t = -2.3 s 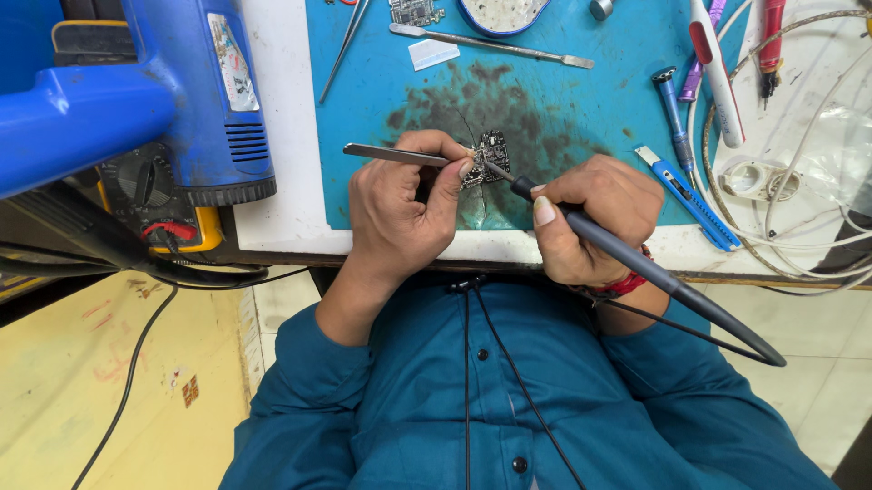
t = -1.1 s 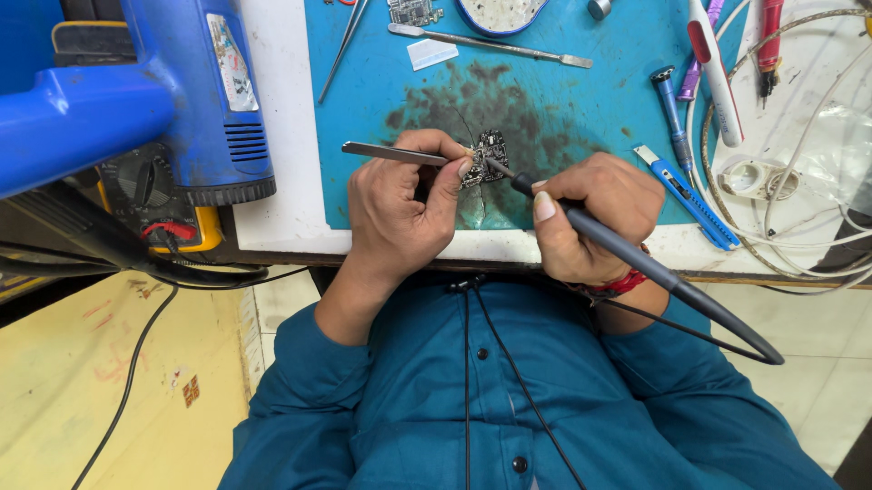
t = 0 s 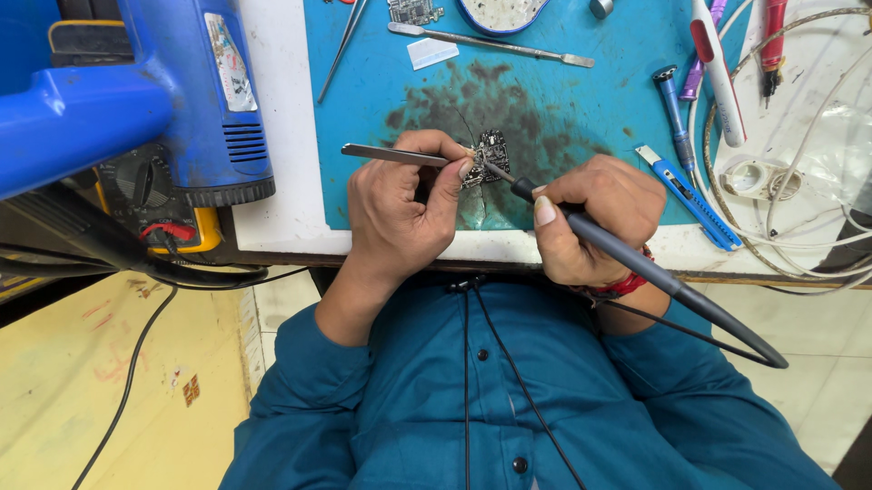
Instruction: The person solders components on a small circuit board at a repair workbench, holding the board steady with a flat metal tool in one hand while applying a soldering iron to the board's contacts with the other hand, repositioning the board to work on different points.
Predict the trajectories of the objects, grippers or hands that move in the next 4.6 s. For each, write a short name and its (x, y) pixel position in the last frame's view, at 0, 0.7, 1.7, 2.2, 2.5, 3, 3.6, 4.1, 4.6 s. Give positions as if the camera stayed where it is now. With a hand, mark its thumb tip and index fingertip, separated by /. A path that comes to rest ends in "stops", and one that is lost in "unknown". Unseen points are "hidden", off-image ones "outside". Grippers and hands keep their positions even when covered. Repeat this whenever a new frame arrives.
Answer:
grey soldering iron: (614, 245) (616, 244) (538, 205) (536, 205) (575, 191) (632, 209) (637, 232) (639, 238) (642, 240)
flat metal tweezers: (402, 157) (403, 153) (375, 166) (375, 167) (378, 161) (390, 152) (403, 150) stops
left hand: (470, 156)/(457, 151) (472, 154)/(459, 149) (456, 160)/(442, 149) (453, 158)/(438, 147) (454, 153)/(440, 142) (464, 149)/(453, 139) (471, 147)/(461, 143) (473, 151)/(463, 147) (473, 152)/(464, 151)
right hand: (540, 193)/(552, 198) (542, 192)/(554, 196) (509, 204)/(509, 139) (487, 193)/(512, 132) (524, 167)/(567, 112) (558, 171)/(578, 140) (562, 182)/(571, 178) (557, 189)/(567, 185) (557, 192)/(570, 190)

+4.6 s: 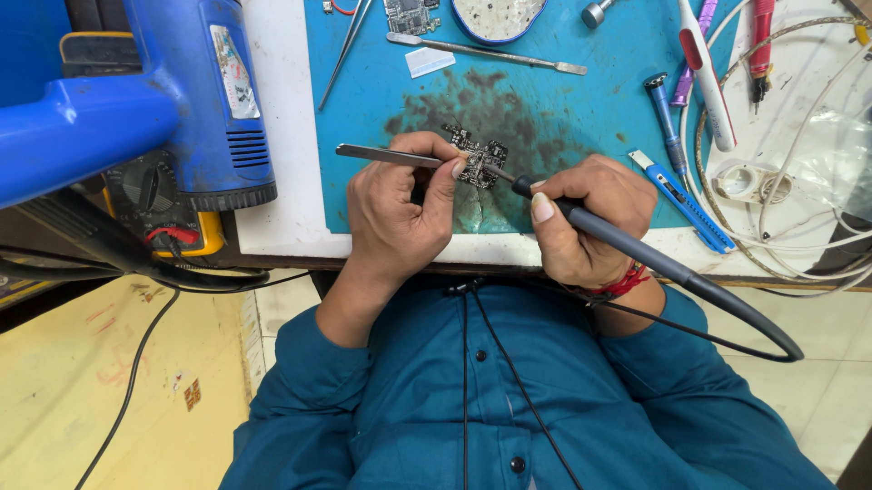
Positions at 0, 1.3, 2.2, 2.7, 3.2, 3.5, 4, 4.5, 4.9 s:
grey soldering iron: (614, 237) (606, 228) (609, 229) (606, 228) (600, 226) stops
right hand: (537, 193)/(550, 191) (531, 188)/(541, 187) (532, 187)/(546, 189) (530, 187)/(544, 189) (528, 186)/(538, 185) stops

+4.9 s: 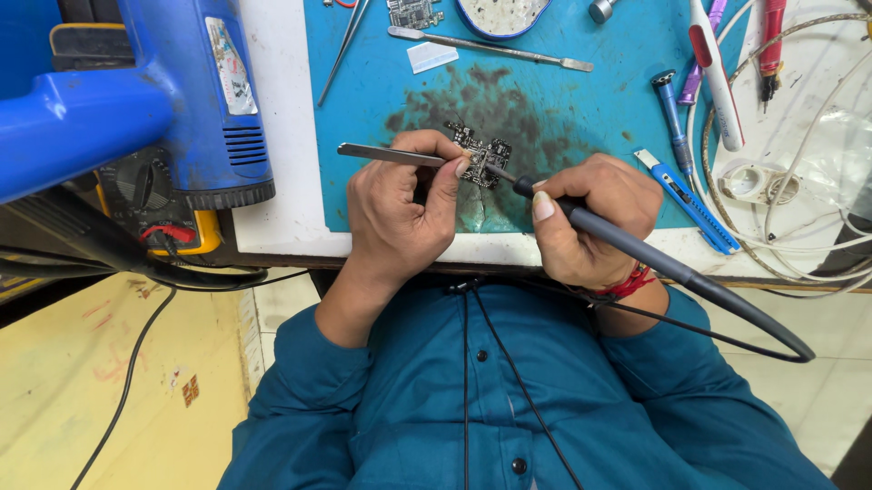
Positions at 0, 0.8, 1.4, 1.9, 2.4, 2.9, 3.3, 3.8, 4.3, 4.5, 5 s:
grey soldering iron: (616, 237) (618, 240) (617, 235) (618, 234) (615, 232) (610, 235) (609, 233) (589, 223) (520, 201) stops
right hand: (540, 190)/(552, 192) (538, 192)/(553, 196) (538, 189)/(552, 191) (537, 187)/(552, 191) (538, 186)/(552, 187) (532, 188)/(547, 192) (530, 187)/(547, 191) (541, 170)/(543, 149) (491, 174)/(487, 136) (505, 177)/(481, 140) (504, 168)/(490, 136)

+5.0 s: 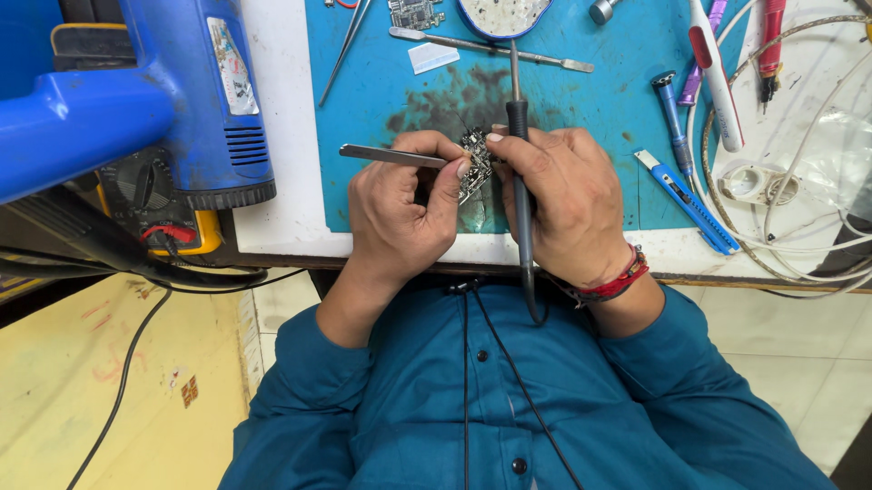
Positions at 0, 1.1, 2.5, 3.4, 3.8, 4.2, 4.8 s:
grey soldering iron: (523, 201) (595, 247) (588, 242) (597, 245) (594, 242) (589, 236) (588, 230)
left hand: (464, 156)/(453, 156) (459, 151)/(450, 145) (457, 148)/(445, 144) (465, 151)/(452, 146) (463, 150)/(451, 145) (461, 145)/(449, 140) (460, 142)/(448, 137)
right hand: (508, 168)/(494, 136) (534, 187)/(539, 193) (525, 182)/(533, 189) (531, 182)/(539, 190) (530, 181)/(539, 190) (527, 178)/(534, 184) (528, 172)/(533, 178)

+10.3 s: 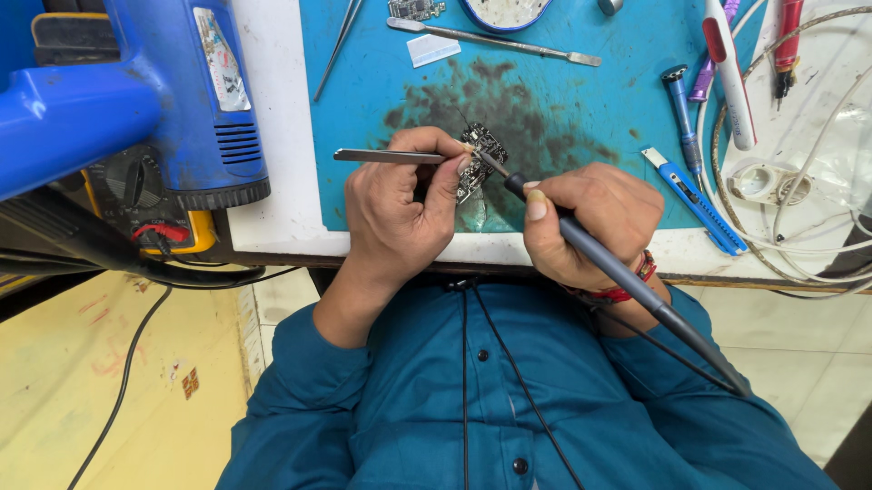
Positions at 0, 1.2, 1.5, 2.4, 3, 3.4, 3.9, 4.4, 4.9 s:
grey soldering iron: (599, 253) (543, 244) (522, 237) (611, 267) (601, 273) (604, 277) (608, 278) (609, 274) (609, 271)
flat metal tweezers: (396, 157) (381, 201) (352, 204) (395, 165) (390, 168) (394, 169) stops
small black circuit board: (478, 161) (480, 194) (469, 198) (487, 184) (481, 188) (485, 190) stops
left hand: (467, 152)/(454, 147) (456, 193)/(442, 177) (436, 186)/(417, 176) (461, 159)/(451, 157) (456, 165)/(447, 162) (459, 166)/(450, 164) stops
right hand: (534, 188)/(544, 191) (508, 198)/(505, 170) (491, 217)/(494, 168) (527, 212)/(536, 209) (519, 213)/(529, 213) (520, 216)/(531, 217) (525, 217)/(536, 218) (527, 211)/(539, 216) (528, 209)/(539, 213)

